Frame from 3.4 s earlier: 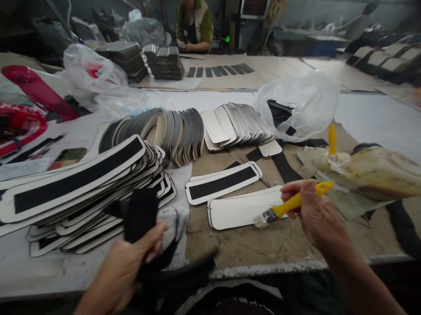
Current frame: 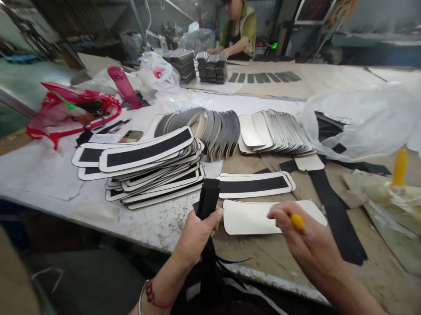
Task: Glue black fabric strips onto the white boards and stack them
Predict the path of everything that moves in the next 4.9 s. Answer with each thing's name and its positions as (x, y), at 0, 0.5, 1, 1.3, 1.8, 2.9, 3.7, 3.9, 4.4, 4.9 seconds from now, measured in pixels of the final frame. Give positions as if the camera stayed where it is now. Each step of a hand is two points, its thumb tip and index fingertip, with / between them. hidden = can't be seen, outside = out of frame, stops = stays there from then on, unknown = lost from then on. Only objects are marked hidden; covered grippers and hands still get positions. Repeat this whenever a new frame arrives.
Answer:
yellow-handled glue brush: (296, 220) (261, 220) (288, 245) (350, 223) hidden (248, 209) (245, 210) (275, 229) (308, 224) (303, 219)
bundle of black fabric strips: (208, 202) (213, 228) (250, 261) (247, 275) (189, 219) (211, 202) (214, 202) (213, 203) (216, 204) (217, 204)
white rounded board: (266, 218) (266, 218) (266, 218) (266, 218) (266, 218) (263, 227) (262, 225) (261, 224) (255, 224) (252, 223)
black fabric strip: hidden hidden (253, 215) (308, 195) hidden (252, 227) (252, 227) (255, 227) (259, 220) (258, 219)
left hand: (224, 207)/(220, 216) (225, 233)/(226, 237) (270, 284)/(267, 294) (257, 296)/(256, 301) (208, 222)/(205, 226) (219, 210)/(213, 221) (226, 209)/(216, 216) (225, 209)/(214, 218) (230, 213)/(218, 220) (231, 214)/(219, 223)
right hand: (282, 216)/(277, 222) (246, 219)/(249, 232) (260, 234)/(270, 248) (322, 195)/(321, 199) unknown

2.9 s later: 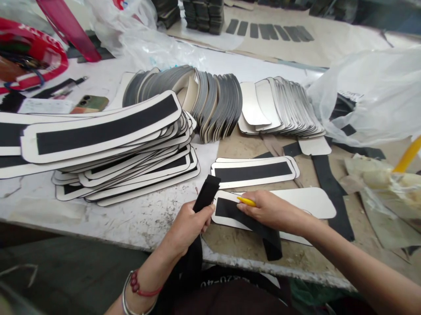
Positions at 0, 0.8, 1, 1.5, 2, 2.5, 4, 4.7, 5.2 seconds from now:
yellow-handled glue brush: (249, 202) (245, 203) (278, 223) (310, 215) (304, 209) (302, 208) (334, 222) (344, 235) (357, 236)
bundle of black fabric strips: (206, 197) (210, 196) (208, 197) (213, 199) (214, 199) (214, 199) (209, 206) (205, 211) (203, 212)
white rounded board: (262, 218) (263, 216) (261, 215) (255, 212) (253, 211) (252, 210) (258, 214) (259, 219) (264, 221)
black fabric strip: (253, 223) (249, 223) (252, 221) (251, 211) (247, 210) (247, 209) (255, 212) (255, 217) (261, 220)
left hand: (216, 205)/(208, 219) (224, 204)/(212, 212) (223, 205)/(209, 214) (229, 209)/(215, 217) (230, 209)/(215, 219) (230, 208)/(216, 218) (228, 215)/(213, 224) (224, 221)/(211, 229) (225, 222)/(213, 227)
right hand: (239, 206)/(248, 215) (241, 211)/(245, 213) (271, 227)/(277, 231) (301, 214)/(307, 218) (297, 208)/(302, 211) (295, 206)/(299, 209) (313, 216)/(326, 230) (321, 224)/(332, 241) (330, 226)/(336, 241)

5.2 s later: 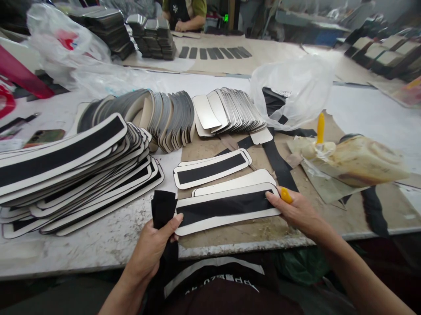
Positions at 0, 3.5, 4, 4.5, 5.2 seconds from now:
yellow-handled glue brush: (285, 196) (377, 131) (345, 137) (312, 173) (269, 184)
bundle of black fabric strips: (164, 212) hidden hidden (188, 195) (187, 197)
white rounded board: (227, 208) (211, 168) stops
black fabric strip: (226, 208) (211, 168) stops
right hand: (267, 195)/(276, 206) (376, 121)/(369, 128) (334, 136)/(331, 138) (301, 168)/(292, 172) (267, 179)/(266, 182)

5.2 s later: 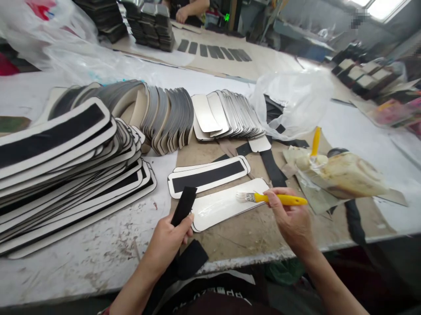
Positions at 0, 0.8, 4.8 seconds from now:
yellow-handled glue brush: (272, 199) (257, 223) hidden
right hand: (270, 194)/(268, 195) (253, 222)/(248, 219) unknown

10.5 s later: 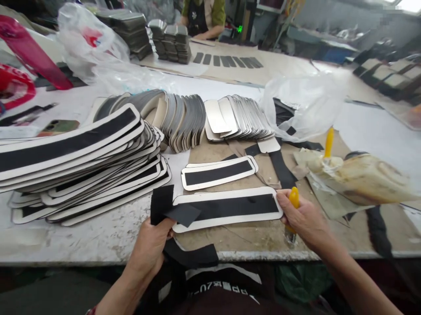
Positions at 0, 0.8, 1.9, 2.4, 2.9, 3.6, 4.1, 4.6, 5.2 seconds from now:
yellow-handled glue brush: (292, 213) (293, 226) (261, 154) (323, 185) (302, 216) (246, 209) (272, 214) (307, 216) (271, 217)
bundle of black fabric strips: (162, 207) (169, 216) hidden hidden (199, 209) (193, 200) (195, 201) (193, 203) (190, 205)
white rounded board: (228, 209) (228, 218) (211, 167) (217, 170) stops
black fabric strip: (228, 208) (227, 218) (210, 168) (217, 170) stops
left hand: (183, 215)/(170, 223) (187, 212)/(185, 211) unknown
right hand: (275, 194)/(275, 201) (279, 203)/(277, 210) (256, 158)/(264, 164) (311, 179)/(308, 191) (306, 204)/(292, 206) (249, 201)/(245, 202) (268, 208)/(267, 210) (302, 212)/(299, 211) (269, 214)/(266, 213)

